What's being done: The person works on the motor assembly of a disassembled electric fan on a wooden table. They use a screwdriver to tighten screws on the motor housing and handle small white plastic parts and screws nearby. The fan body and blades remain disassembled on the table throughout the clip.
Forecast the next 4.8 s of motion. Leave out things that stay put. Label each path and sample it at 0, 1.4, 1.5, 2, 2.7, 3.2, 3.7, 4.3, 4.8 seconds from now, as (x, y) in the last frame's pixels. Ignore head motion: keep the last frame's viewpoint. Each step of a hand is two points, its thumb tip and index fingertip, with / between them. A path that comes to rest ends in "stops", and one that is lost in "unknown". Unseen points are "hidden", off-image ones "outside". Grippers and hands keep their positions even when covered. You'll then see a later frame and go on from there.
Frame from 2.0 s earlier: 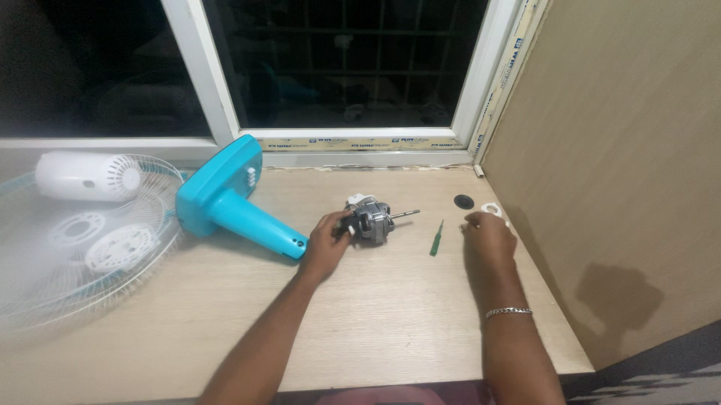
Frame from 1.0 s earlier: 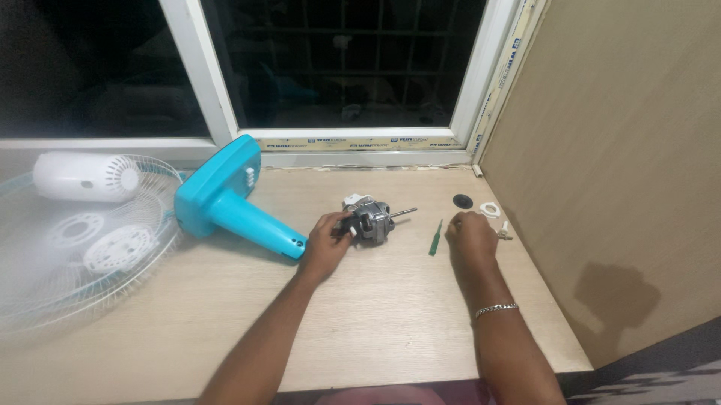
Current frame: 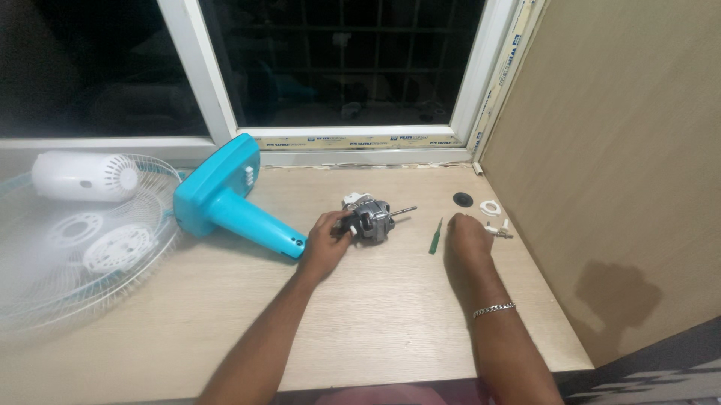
green screwdriver: (436, 237) (436, 237) (436, 237) (436, 237) (436, 237) (436, 237) (436, 237) (439, 233) (404, 182)
small metal screw: hidden (453, 210) (428, 215) (373, 230) hidden hidden hidden hidden hidden
right hand: (453, 228)/(452, 228) (443, 232)/(450, 215) (426, 235)/(429, 214) (374, 244)/(370, 233) (363, 241)/(366, 227) (365, 228)/(364, 224) (360, 242)/(371, 223) (432, 240)/(442, 240) (411, 192)/(407, 189)

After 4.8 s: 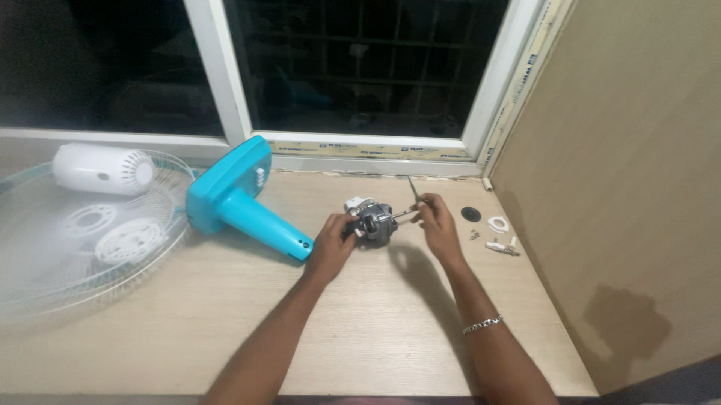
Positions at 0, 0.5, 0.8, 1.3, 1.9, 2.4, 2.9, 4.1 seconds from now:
green screwdriver: (415, 192) (389, 220) (388, 232) (387, 236) (385, 237) stops
right hand: (421, 203)/(417, 200) (380, 223)/(378, 216) (375, 233)/(380, 223) (373, 236)/(380, 230) (373, 238)/(379, 229) (374, 237)/(379, 228) (372, 238)/(378, 229) (374, 245)/(384, 238)

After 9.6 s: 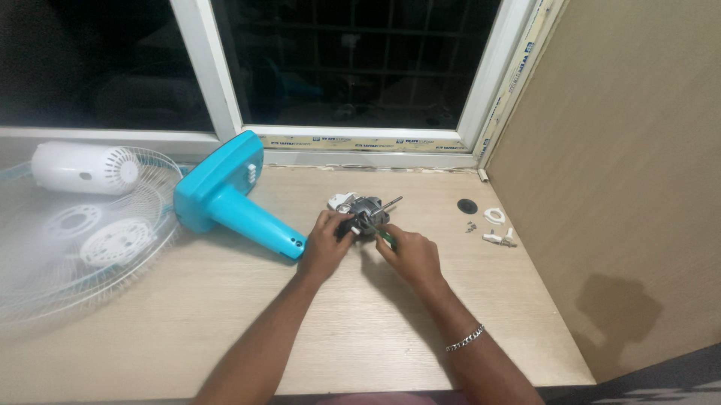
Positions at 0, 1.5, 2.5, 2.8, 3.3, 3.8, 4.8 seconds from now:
right hand: (376, 238)/(381, 228) (376, 239)/(380, 232) (376, 239)/(383, 230) (378, 235)/(383, 232) (377, 237)/(379, 238) (377, 237)/(381, 235) (371, 231)/(368, 238)

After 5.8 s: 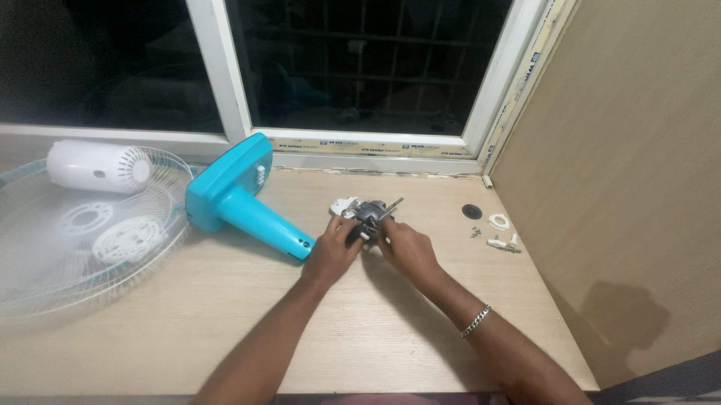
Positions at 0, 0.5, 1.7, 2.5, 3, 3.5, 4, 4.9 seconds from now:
green screwdriver: (380, 234) (378, 237) (379, 235) (379, 233) (367, 292) (343, 287) (366, 270) (477, 232)
left hand: (362, 241)/(357, 222) (363, 241)/(356, 223) (362, 243)/(358, 223) (361, 240)/(355, 222) (363, 241)/(355, 223) (354, 231)/(356, 213) stops
right hand: (380, 237)/(384, 231) (376, 237)/(383, 228) (374, 238)/(380, 231) (376, 235)/(381, 232) (366, 241)/(374, 238) (353, 301)/(341, 280) (359, 282)/(366, 283) (474, 239)/(474, 235)

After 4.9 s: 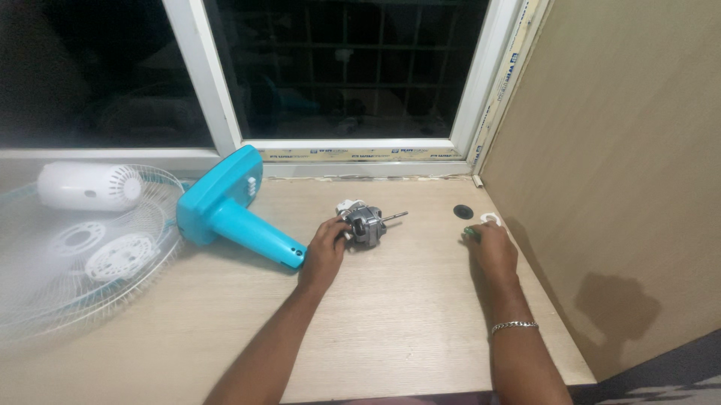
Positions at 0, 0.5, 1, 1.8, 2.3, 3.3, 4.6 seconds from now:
green screwdriver: (470, 232) (470, 234) (470, 233) (470, 236) (472, 235) (455, 234) (362, 239)
right hand: (467, 238)/(467, 234) (470, 237)/(470, 234) (468, 235)/(469, 237) (471, 241)/(472, 239) (470, 242)/(473, 239) (450, 241)/(453, 236) (365, 250)/(361, 239)

